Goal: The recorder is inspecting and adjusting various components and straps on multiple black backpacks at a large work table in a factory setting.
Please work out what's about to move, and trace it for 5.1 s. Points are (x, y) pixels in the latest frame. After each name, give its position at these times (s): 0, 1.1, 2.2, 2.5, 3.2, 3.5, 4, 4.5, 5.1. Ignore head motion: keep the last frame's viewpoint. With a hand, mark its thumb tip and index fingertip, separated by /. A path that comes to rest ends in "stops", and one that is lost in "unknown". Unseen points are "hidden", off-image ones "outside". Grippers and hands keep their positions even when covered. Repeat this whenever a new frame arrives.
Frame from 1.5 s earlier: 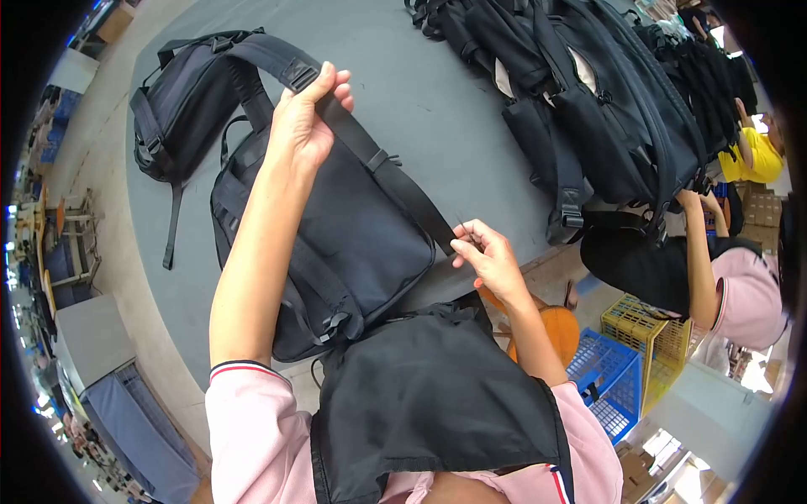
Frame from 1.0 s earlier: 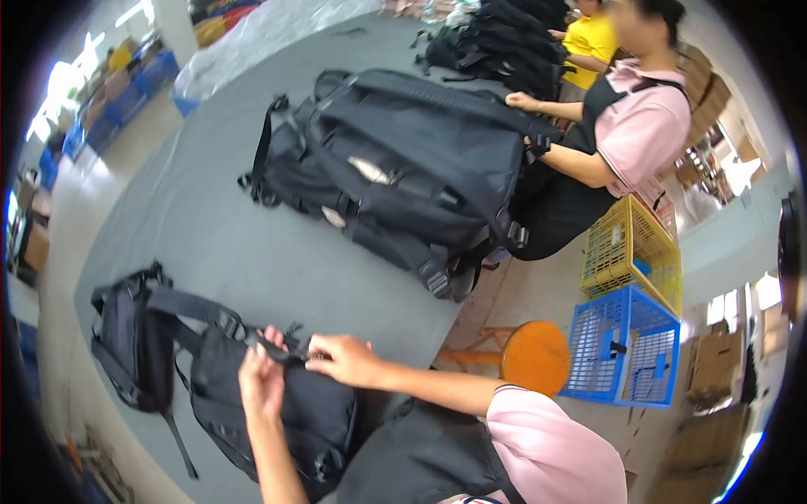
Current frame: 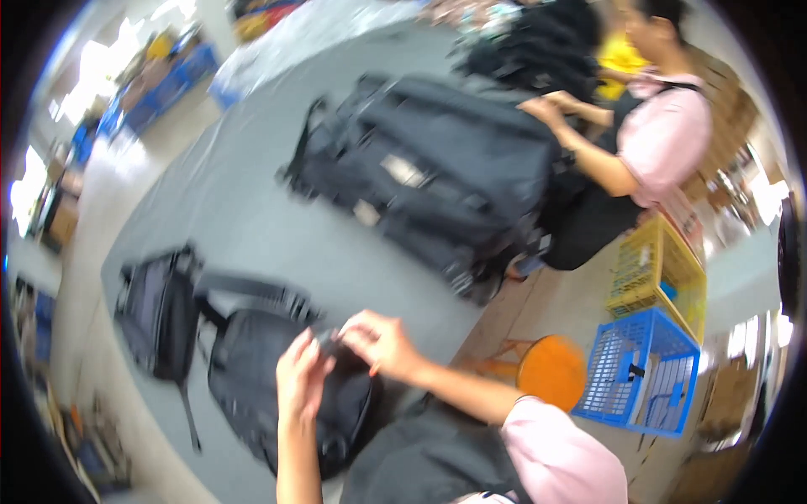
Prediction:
black backpack: (284, 391) (279, 377) (263, 382) (265, 384) (265, 387) (264, 388) (267, 388) (270, 387) (274, 389)
thread snips with orange cord: hidden (342, 273) (333, 332) (333, 342) (333, 358) (342, 362) (340, 366) (336, 366) (339, 341)
left hand: (314, 344)/(316, 328) (274, 387)/(276, 375) (320, 364)/(297, 357) (320, 369)/(297, 355) (318, 376)/(295, 357) (318, 377)/(296, 356) (320, 379)/(299, 357) (328, 378)/(307, 356) (314, 385)/(313, 373)
right hand: (346, 334)/(344, 331) (330, 279)/(328, 274) (323, 347)/(318, 339) (334, 352)/(322, 332) (337, 366)/(327, 350) (346, 365)/(336, 351) (347, 373)/(334, 357) (351, 365)/(335, 358) (343, 354)/(330, 332)

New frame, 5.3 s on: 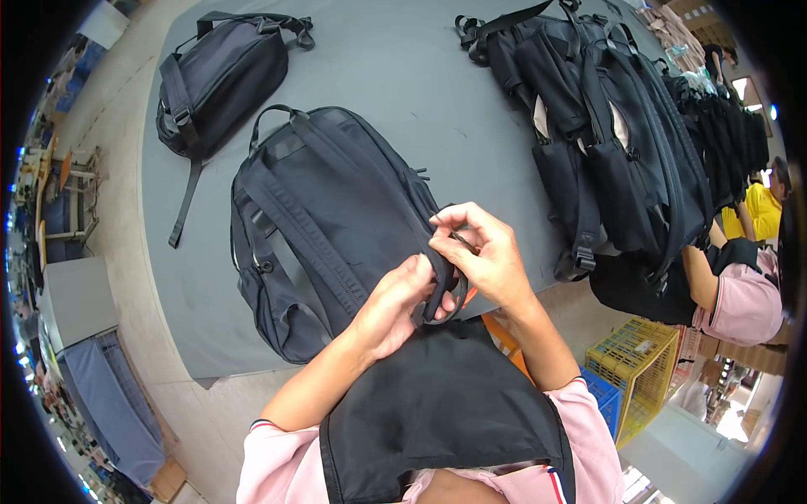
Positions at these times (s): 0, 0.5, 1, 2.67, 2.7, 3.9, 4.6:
black backpack: (338, 231) (336, 230) (335, 231) (340, 235) (340, 235) (705, 105) (653, 104)
thread snips with orange cord: (462, 242) (421, 200) (454, 246) (483, 209) (474, 206) (560, 141) (656, 140)
left hand: (436, 273)/(444, 262) (432, 289)/(419, 277) (383, 232)/(407, 233) (256, 269)/(240, 251) (233, 249)/(208, 236) unknown
right hand: (437, 240)/(438, 218) (414, 215)/(408, 210) (455, 254)/(457, 233) (452, 199)/(453, 190) (452, 198)/(457, 189) (555, 142)/(590, 96) (647, 117)/(646, 101)

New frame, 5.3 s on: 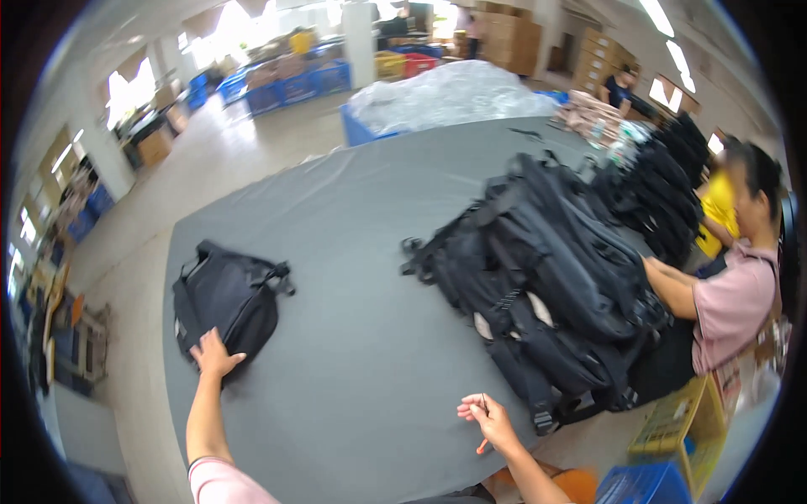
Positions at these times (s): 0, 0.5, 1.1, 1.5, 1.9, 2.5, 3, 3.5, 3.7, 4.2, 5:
black backpack: (227, 309) (226, 316) (305, 403) (347, 443) (358, 450) (327, 456) (328, 433) (326, 423) (326, 423) (323, 421) (320, 416)
thread snips with orange cord: (484, 407) (413, 437) (412, 417) (411, 404) (395, 407) (367, 411) (340, 358) (344, 351) (343, 353) (348, 351) (334, 353)
left hand: (242, 354)/(212, 324) (243, 342)/(235, 347) (330, 451)/(314, 424) outside/(363, 500) outside (317, 355)/(324, 348) (323, 353)/(331, 347) (323, 350)/(328, 343) (322, 350)/(328, 344) (316, 355)/(325, 347) (324, 338)/(329, 343)
right hand: (472, 404)/(464, 400) (400, 435)/(392, 434) (370, 332)/(366, 319) (390, 404)/(389, 396) (355, 353)/(360, 340) (353, 414)/(348, 401) (341, 366)/(343, 349) (344, 356)/(345, 349) (344, 357)/(344, 352) (343, 356)/(345, 349) (340, 355)/(334, 345)

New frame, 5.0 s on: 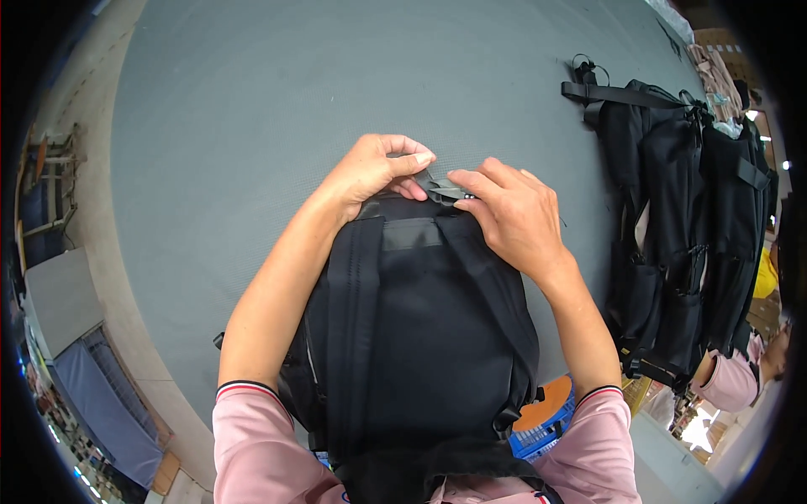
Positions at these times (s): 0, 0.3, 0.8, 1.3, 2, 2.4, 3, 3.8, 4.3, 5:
black backpack: (422, 325) (421, 323) (425, 320) (417, 319) (415, 316) (407, 314) (401, 322) (402, 311) (407, 330) (413, 333)
thread snips with orange cord: (456, 194) (456, 189) (456, 178) (470, 158) (415, 133) (428, 133) (418, 143) (416, 140) (427, 167) (413, 186)
left hand: (432, 155)/(431, 161) (433, 157)/(431, 160) (433, 159)/(436, 160) (358, 156)/(365, 160) (396, 182)/(389, 170) (397, 184)/(400, 173) (392, 185)/(402, 175) (394, 187)/(393, 172) (401, 189)/(402, 176) (384, 192)/(386, 186)
right hand: (465, 200)/(463, 180) (470, 198)/(464, 178) (452, 190)/(449, 172) (444, 160)/(451, 155) (424, 138)/(412, 135) (428, 155)/(418, 151) (406, 156)/(413, 153) (408, 148)/(414, 152) (428, 173)/(431, 152) (420, 195)/(421, 177)

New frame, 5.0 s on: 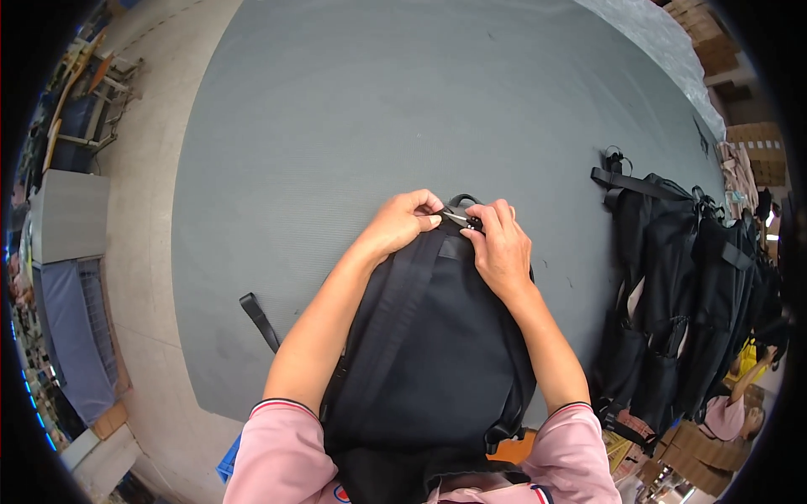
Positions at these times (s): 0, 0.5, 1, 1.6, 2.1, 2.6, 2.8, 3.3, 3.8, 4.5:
thread snips with orange cord: (464, 220) (464, 218) (464, 219) (463, 214) (464, 213) (471, 213) (470, 214) (465, 216) (479, 207) (474, 224)
left hand: (438, 220)/(440, 216) (438, 218)/(439, 213) (435, 218)/(438, 213) (435, 217)/(439, 213) (433, 217)/(442, 208) (433, 217)/(446, 208) (433, 217)/(445, 208) (435, 216)/(444, 210) (433, 215)/(440, 209) (446, 218)/(453, 204)
right hand: (467, 229)/(473, 215) (469, 226)/(473, 211) (471, 227)/(473, 212) (469, 223)/(471, 209) (468, 223)/(474, 209) (473, 223)/(479, 207) (470, 224)/(477, 208) (468, 225)/(473, 211) (465, 205)/(472, 192) (463, 222)/(467, 213)

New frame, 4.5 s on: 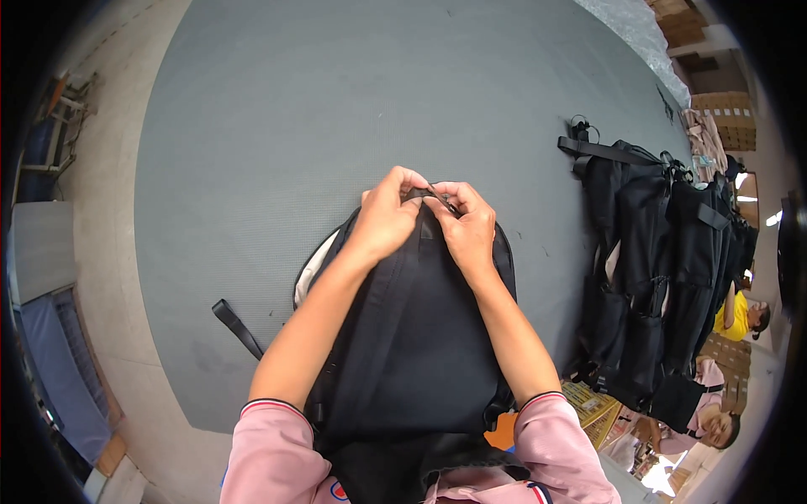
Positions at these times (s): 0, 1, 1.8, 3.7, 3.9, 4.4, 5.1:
right hand: (433, 203)/(437, 193) (445, 219)/(455, 205) (450, 218)/(457, 206) (453, 215)/(460, 200) (456, 214)/(461, 201) (452, 216)/(457, 200) (450, 217)/(457, 204)

